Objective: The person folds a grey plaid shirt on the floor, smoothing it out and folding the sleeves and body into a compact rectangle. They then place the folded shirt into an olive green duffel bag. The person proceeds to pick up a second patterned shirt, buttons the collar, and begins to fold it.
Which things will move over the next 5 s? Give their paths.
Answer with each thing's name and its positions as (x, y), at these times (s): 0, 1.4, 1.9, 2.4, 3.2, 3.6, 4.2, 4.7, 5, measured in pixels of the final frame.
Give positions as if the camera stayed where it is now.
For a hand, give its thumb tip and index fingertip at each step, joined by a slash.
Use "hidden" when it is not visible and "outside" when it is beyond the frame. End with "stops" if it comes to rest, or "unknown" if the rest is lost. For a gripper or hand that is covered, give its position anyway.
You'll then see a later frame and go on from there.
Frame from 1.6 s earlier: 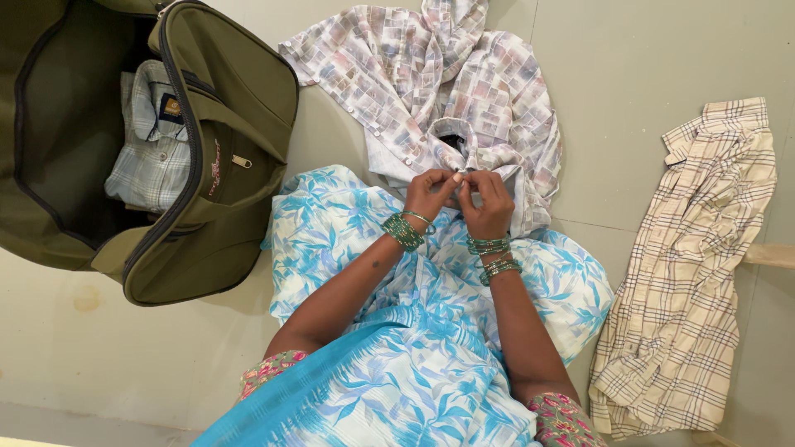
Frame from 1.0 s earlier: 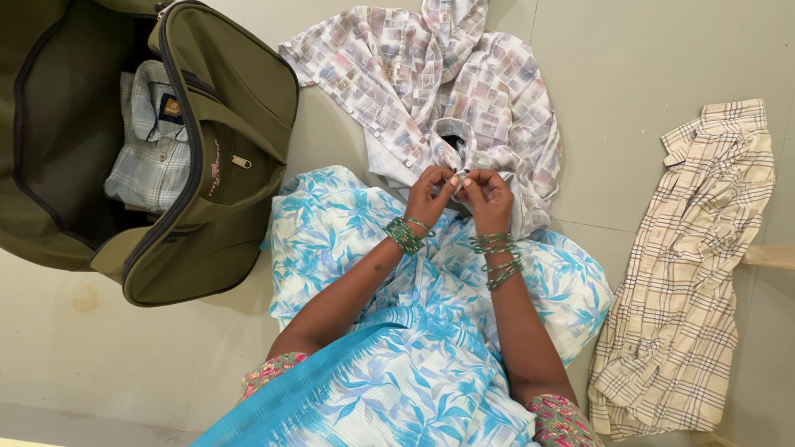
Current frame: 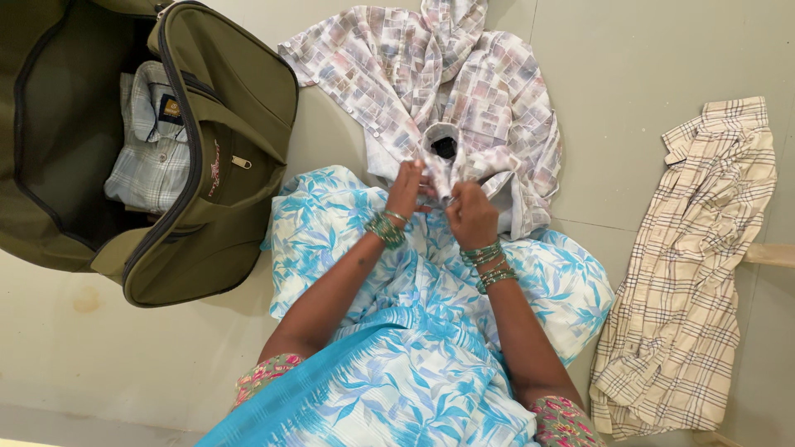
white shirt with pink and grey block pattern: (457, 99) (452, 107) (451, 108) (452, 113) (503, 120) (528, 117) (553, 115) (565, 114) (577, 138)
left hand: (420, 165)/(425, 170) (419, 201)/(429, 179) (407, 142)/(401, 129) (408, 153)/(407, 142) (432, 106)/(435, 86) (493, 198)/(498, 183) (491, 145)/(489, 133) (434, 49)/(434, 30) (497, 184)/(476, 156)
right hand: (454, 202)/(456, 192) (491, 198)/(489, 193) (530, 189)/(531, 179) (548, 216)/(549, 208) (666, 146)/(686, 124) (743, 105)/(751, 94) (760, 114)/(739, 120) (775, 114)/(755, 127) (756, 131)/(748, 142)

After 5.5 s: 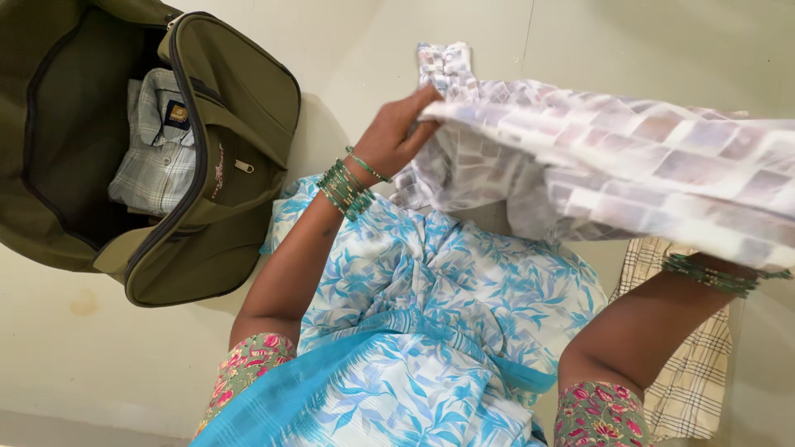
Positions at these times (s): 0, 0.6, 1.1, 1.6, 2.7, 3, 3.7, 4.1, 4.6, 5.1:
white shirt with pink and grey block pattern: (578, 155) (565, 211) (511, 273) (500, 83) (477, 79) (477, 82) (487, 87) (485, 89) (474, 87) (473, 92)
left hand: (441, 123)/(443, 105) (417, 210)/(414, 162) (345, 313)/(378, 290) unknown
right hand: (765, 164)/(776, 171) (765, 160)/outside unknown

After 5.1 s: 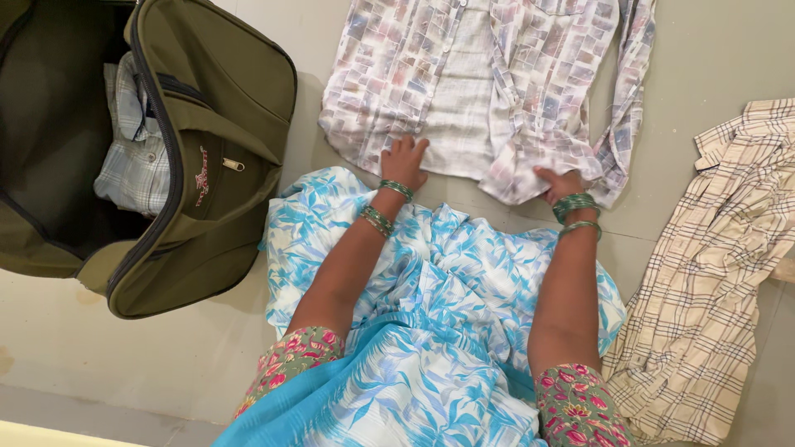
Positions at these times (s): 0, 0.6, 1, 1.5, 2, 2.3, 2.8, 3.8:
white shirt with pink and grey block pattern: (492, 77) (492, 82) (492, 84) (492, 84) (492, 86) (488, 86) (484, 91) (483, 103)
left hand: (420, 172)/(423, 146) (402, 160)/(401, 149) (438, 184)/(437, 174) (440, 174)/(441, 160) (443, 181)/(447, 158) (444, 180)/(443, 162) (439, 192)/(443, 188) (471, 197)/(470, 162)
right hand: (540, 172)/(547, 182) (534, 207)/(544, 217) (528, 165)/(541, 155) (506, 181)/(533, 151) (492, 170)/(506, 148) (469, 181)/(481, 149) (460, 180)/(469, 160) (471, 159)/(479, 138)

